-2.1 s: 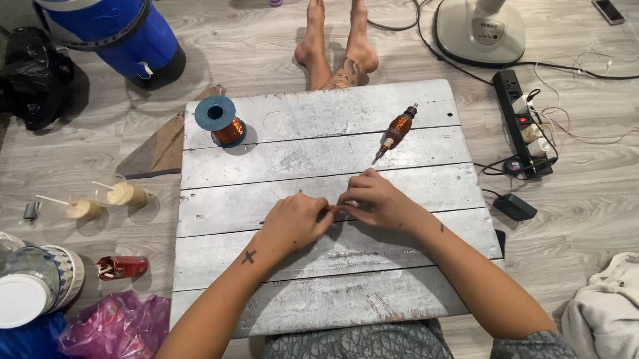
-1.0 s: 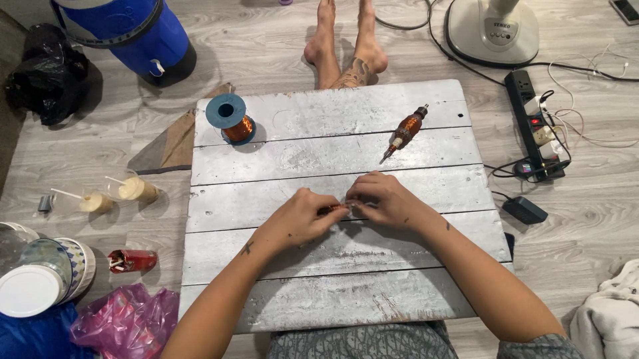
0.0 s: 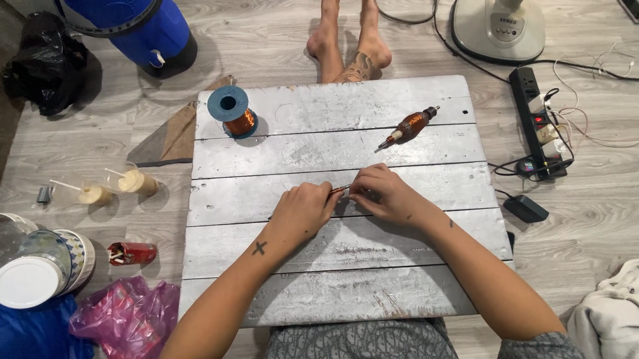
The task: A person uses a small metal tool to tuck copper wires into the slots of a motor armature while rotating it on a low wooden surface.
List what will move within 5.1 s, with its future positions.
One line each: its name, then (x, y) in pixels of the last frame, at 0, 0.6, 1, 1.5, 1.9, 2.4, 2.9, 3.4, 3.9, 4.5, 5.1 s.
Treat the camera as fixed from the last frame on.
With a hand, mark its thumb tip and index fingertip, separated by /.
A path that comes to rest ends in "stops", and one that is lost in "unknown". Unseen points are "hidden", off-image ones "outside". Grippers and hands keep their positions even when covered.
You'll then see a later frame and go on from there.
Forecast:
thin metal tool wrapped in copper wire: (330, 191) (319, 201) (334, 190) (325, 197) (326, 196) (324, 196) (322, 187) (321, 185) (322, 185) (327, 206) (333, 186)
left hand: (336, 196)/(324, 200) (347, 202)/(330, 203) (351, 188)/(332, 196) (352, 198)/(335, 198) (352, 197)/(334, 197) (349, 197)/(331, 196) (340, 188)/(322, 190) (337, 184)/(319, 192) (338, 185)/(319, 193) (354, 207)/(336, 205) (344, 188)/(328, 191)
right hand: (352, 200)/(350, 198) (357, 194)/(355, 189) (355, 190)/(354, 188) (405, 140)/(402, 123) (428, 142)/(424, 114) (428, 132)/(433, 108) (401, 148)/(397, 119) (376, 157)/(374, 152) (363, 170)/(362, 153) (355, 189)/(356, 185) (353, 192)/(354, 188)

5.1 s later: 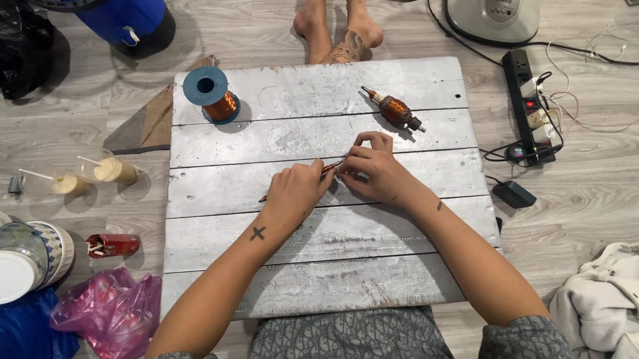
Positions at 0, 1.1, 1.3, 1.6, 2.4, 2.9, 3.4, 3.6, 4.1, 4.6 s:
copper-wound motor armature: (393, 111) (393, 111) (393, 111) (393, 111) (380, 120) (367, 128) (373, 124) stops
thin metal tool wrapped in copper wire: (319, 172) (323, 177) (335, 157) (328, 157) (325, 156) (294, 161) (288, 162) (290, 164) (302, 168) (301, 168)
left hand: (331, 173)/(314, 177) (340, 177)/(333, 177) (339, 160)/(334, 161) (344, 155)/(340, 163) (343, 153)/(338, 155) (308, 158)/(304, 160) (303, 158)/(304, 160) (307, 161)/(308, 160) (314, 166)/(315, 161) (312, 164)/(312, 161)
right hand: (340, 177)/(342, 174) (349, 165)/(351, 163) (350, 164)/(351, 161) (346, 164)/(346, 161) (383, 136)/(388, 115) (369, 144)/(377, 117) (333, 156)/(334, 150) (334, 158)/(333, 156) (329, 165)/(328, 162) (328, 174)/(330, 169)

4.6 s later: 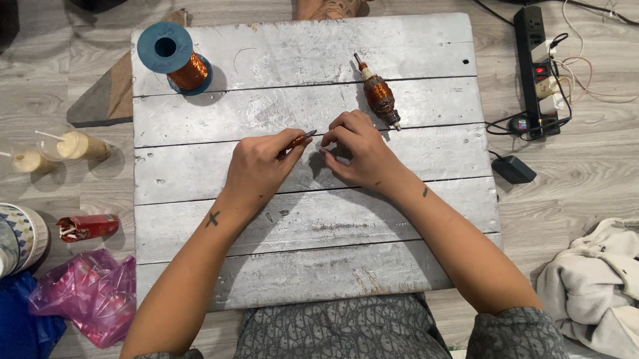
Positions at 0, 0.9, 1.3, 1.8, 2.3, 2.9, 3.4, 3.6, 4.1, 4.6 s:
thin metal tool wrapped in copper wire: (291, 146) (307, 170) (303, 147) (309, 171) (300, 160) (312, 146) (309, 139) (309, 140) (305, 148) (298, 155)
left hand: (304, 141)/(303, 137) (318, 173)/(305, 174) (307, 149)/(306, 144) (321, 171)/(319, 178) (317, 157)/(314, 156) (316, 141)/(314, 151) (318, 138)/(321, 141) (314, 141)/(316, 139) (316, 143)/(320, 148) (318, 151)/(319, 149)
right hand: (322, 150)/(325, 145) (322, 156)/(318, 154) (321, 156)/(321, 154) (327, 153)/(328, 149) (330, 157)/(332, 151) (325, 147)/(328, 145) (337, 141)/(338, 140) (339, 142)/(340, 141) (336, 142)/(335, 139) (340, 137)/(342, 135)

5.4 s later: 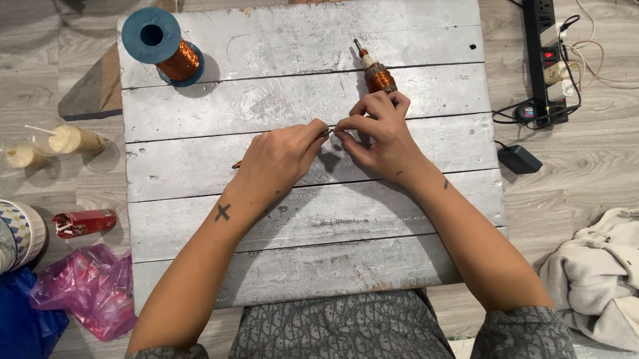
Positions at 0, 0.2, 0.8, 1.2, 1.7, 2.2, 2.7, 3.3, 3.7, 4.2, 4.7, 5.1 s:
right hand: (337, 132)/(336, 130) (335, 135)/(335, 133) (336, 133)/(336, 132) (338, 132)/(336, 131) (336, 135)/(334, 136) (337, 132)/(335, 133) (341, 128)/(339, 129) (342, 135)/(350, 134) (336, 136)/(337, 135) (345, 143)/(342, 141) (344, 137)/(336, 133) (345, 134)/(335, 130)

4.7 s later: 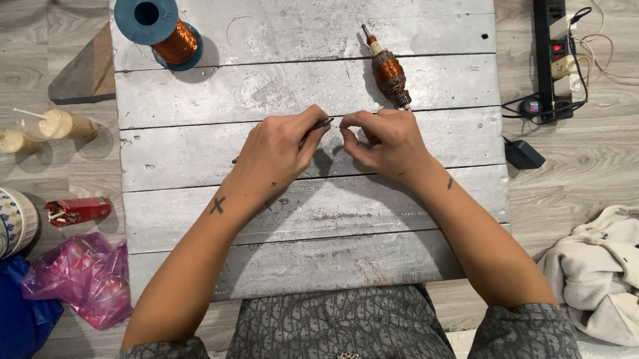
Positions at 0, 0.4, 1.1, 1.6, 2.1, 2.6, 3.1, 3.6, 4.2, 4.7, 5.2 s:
thin metal tool wrapped in copper wire: (306, 131) (306, 131) (300, 139) (299, 137) (289, 134) (296, 130) (295, 134) (291, 128) (291, 127) (294, 129) (297, 134)
right hand: (347, 129)/(339, 124) (349, 126)/(339, 122) (343, 131)/(336, 129) (345, 127)/(342, 127) (343, 132)/(339, 130) (345, 126)/(343, 124) (342, 132)/(340, 133) (339, 141)/(341, 140) (348, 130)/(352, 130) (344, 125)/(348, 125) (342, 130)/(346, 130)

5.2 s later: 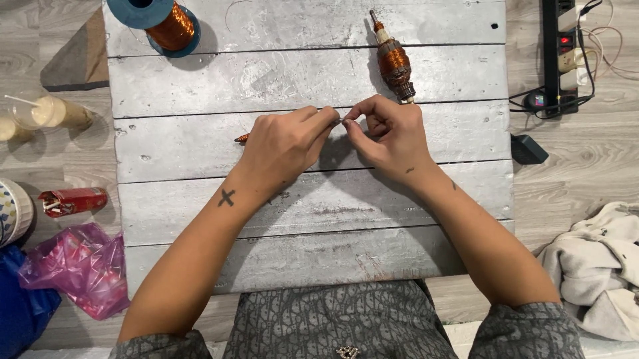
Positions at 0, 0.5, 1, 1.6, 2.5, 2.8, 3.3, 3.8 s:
thin metal tool wrapped in copper wire: (299, 128) (303, 124) (304, 118) (299, 112) (304, 127) (318, 157) (297, 115) (310, 131)
left hand: (332, 117)/(328, 124) (327, 115)/(328, 117) (325, 112)/(327, 114) (316, 102)/(316, 114) (313, 135)/(307, 140) (318, 157)/(311, 176) (299, 119)/(313, 129) (309, 137)/(313, 152)
right hand: (345, 124)/(349, 124) (348, 118)/(349, 115) (349, 118)/(344, 124) (355, 125)/(382, 154) (334, 126)/(325, 131) (330, 130)/(328, 130) (334, 128)/(325, 126) (327, 135)/(325, 135)

